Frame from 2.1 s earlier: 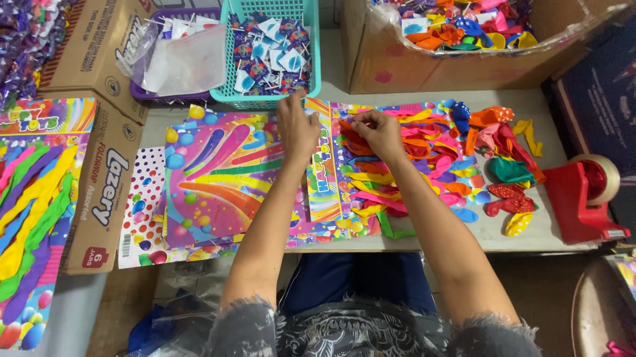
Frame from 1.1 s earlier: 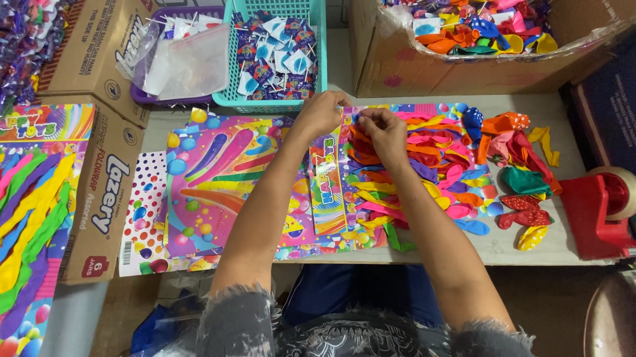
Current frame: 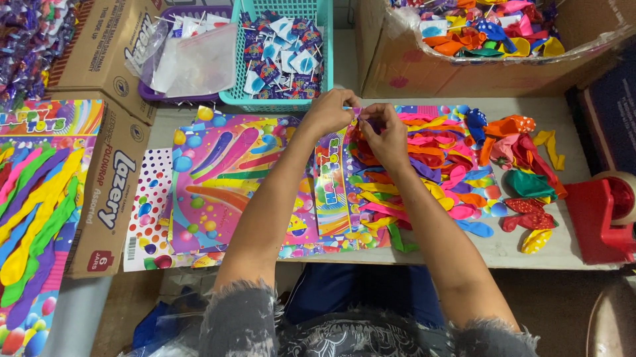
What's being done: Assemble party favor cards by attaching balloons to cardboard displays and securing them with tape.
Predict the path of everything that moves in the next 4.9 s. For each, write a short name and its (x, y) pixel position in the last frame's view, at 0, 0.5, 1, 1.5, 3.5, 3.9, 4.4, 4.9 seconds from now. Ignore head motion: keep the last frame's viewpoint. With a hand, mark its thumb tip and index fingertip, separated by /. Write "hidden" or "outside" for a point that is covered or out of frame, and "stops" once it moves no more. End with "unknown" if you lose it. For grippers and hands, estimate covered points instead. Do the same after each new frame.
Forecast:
Happy Toys card with long balloons: (403, 174) (404, 173) (404, 173) (405, 173) (522, 119) (421, 154) (407, 162) (404, 162)
left hand: (353, 113)/(359, 111) (355, 120)/(360, 117) (357, 126)/(362, 123) (351, 121)/(352, 119) (378, 69)/(382, 69) (356, 105)/(361, 111) (347, 136)/(346, 120) (339, 155)/(343, 143)

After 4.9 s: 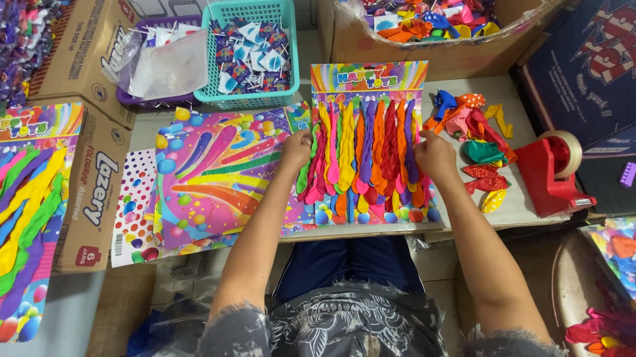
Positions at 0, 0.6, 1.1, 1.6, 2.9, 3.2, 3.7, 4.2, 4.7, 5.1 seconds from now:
Happy Toys card with long balloons: (370, 145) (372, 145) (371, 146) (370, 146) (365, 154) (363, 159) (355, 168) (204, 124) outside outside
left hand: (310, 142)/(313, 132) (348, 164)/(354, 140) (329, 156)/(332, 142) (321, 154)/(313, 139) (315, 172)/(307, 150) (311, 188)/(302, 157) (285, 194)/(286, 165) (59, 186)/(61, 130) outside outside
right hand: (417, 146)/(419, 135) (403, 159)/(404, 142) (427, 162)/(425, 155) (420, 157)/(424, 149) (406, 157)/(412, 146) (409, 168)/(412, 148) (393, 171)/(387, 153) (221, 145)/(215, 112) outside/(3, 136) outside/(21, 186)

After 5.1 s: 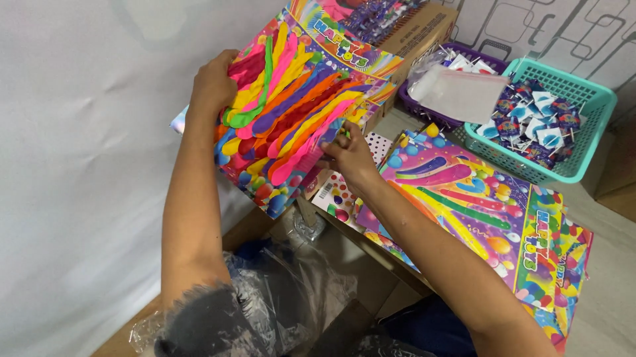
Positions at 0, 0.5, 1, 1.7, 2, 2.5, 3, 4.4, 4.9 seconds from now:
Happy Toys card with long balloons: (296, 99) (293, 120) (299, 130) (297, 123) (291, 124) (281, 125) stops
empty pink printed display card: (465, 213) (465, 213) (465, 213) (465, 213) (465, 213) (465, 213) (464, 215) outside outside
left hand: (234, 81)/(239, 57) (234, 104)/(235, 87) (239, 111)/(241, 87) (229, 152)/(190, 137) (221, 151)/(183, 138) (417, 174)/(417, 149) (484, 205)/(497, 171) (622, 155)/(613, 155) outside/(635, 151)
right hand: (323, 144)/(343, 123) (325, 159)/(336, 139) (327, 162)/(342, 146) (337, 133)/(344, 125) (344, 136)/(352, 130) (476, 184)/(477, 173) (536, 277)/(582, 259) outside outside

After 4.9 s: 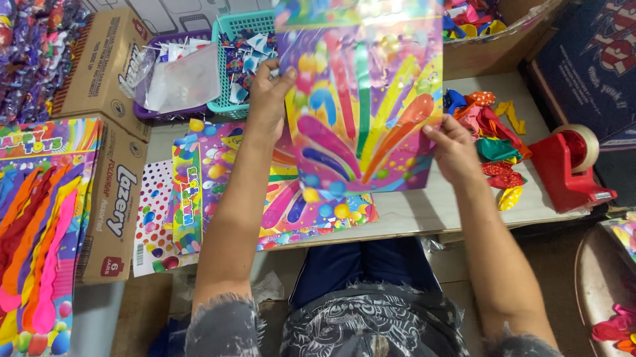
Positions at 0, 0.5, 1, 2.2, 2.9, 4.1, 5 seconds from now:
empty pink printed display card: (360, 89) (370, 160) (366, 166) (372, 150) (374, 148) (373, 156) (370, 157)
left hand: (291, 70)/(283, 61) (287, 182)/(273, 156) (323, 192)/(322, 171) (362, 172)/(356, 152) (365, 154)/(350, 135) (382, 160)/(378, 135) (465, 171)/(475, 159)
right hand: (423, 132)/(427, 123) (411, 110)/(407, 89) (373, 169)/(378, 147) (397, 150)/(402, 131) (401, 150)/(409, 132) (446, 152)/(443, 139) (521, 157)/(521, 150)

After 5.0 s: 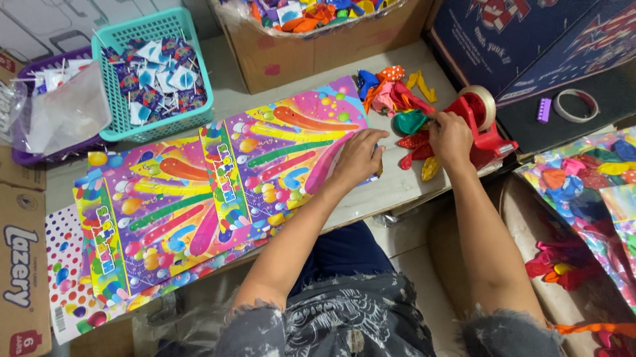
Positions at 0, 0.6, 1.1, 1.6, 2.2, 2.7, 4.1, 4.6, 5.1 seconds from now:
empty pink printed display card: (286, 159) (286, 159) (286, 159) (286, 159) (286, 159) (286, 159) (279, 143) stops
dark green balloon: (410, 122) (453, 65) (436, 80) stops
red polka-dot balloon: (414, 141) (414, 141) (414, 141) (420, 135) (369, 115) (312, 157) (296, 198) stops
left hand: (381, 149)/(387, 135) (391, 142)/(397, 130) (387, 137)/(393, 124) (409, 131)/(420, 119) (344, 122)/(341, 119) (304, 154)/(301, 149) (304, 186)/(304, 179) (307, 178)/(311, 175) (302, 170)/(304, 174)
right hand: (431, 124)/(429, 117) (465, 51)/(465, 44) (449, 76)/(444, 72) (425, 134)/(422, 116) (392, 111)/(393, 104) (316, 184)/(322, 160) (335, 160)/(335, 160) (321, 152)/(322, 146) (317, 166)/(316, 162)

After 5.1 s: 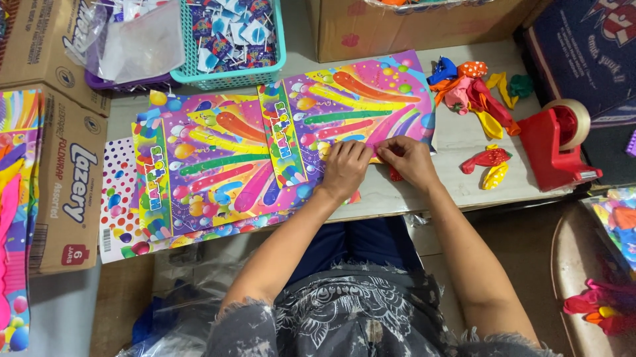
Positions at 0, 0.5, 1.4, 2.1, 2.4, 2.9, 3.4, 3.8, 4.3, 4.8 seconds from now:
left hand: (365, 151)/(366, 155) (365, 153)/(364, 159) (367, 153)/(365, 158) (367, 154)/(365, 157) (365, 153)/(364, 159) (368, 155)/(365, 161) (367, 153)/(363, 162) (367, 153)/(363, 162) (363, 158)/(363, 158) (367, 165)/(368, 149)
right hand: (380, 151)/(379, 146) (377, 154)/(378, 149) (374, 156)/(372, 151) (374, 155)/(371, 147) (373, 158)/(371, 149) (374, 158)/(370, 144) (375, 159)/(369, 142) (374, 158)/(370, 142) (381, 160)/(376, 139) (398, 168)/(391, 145)

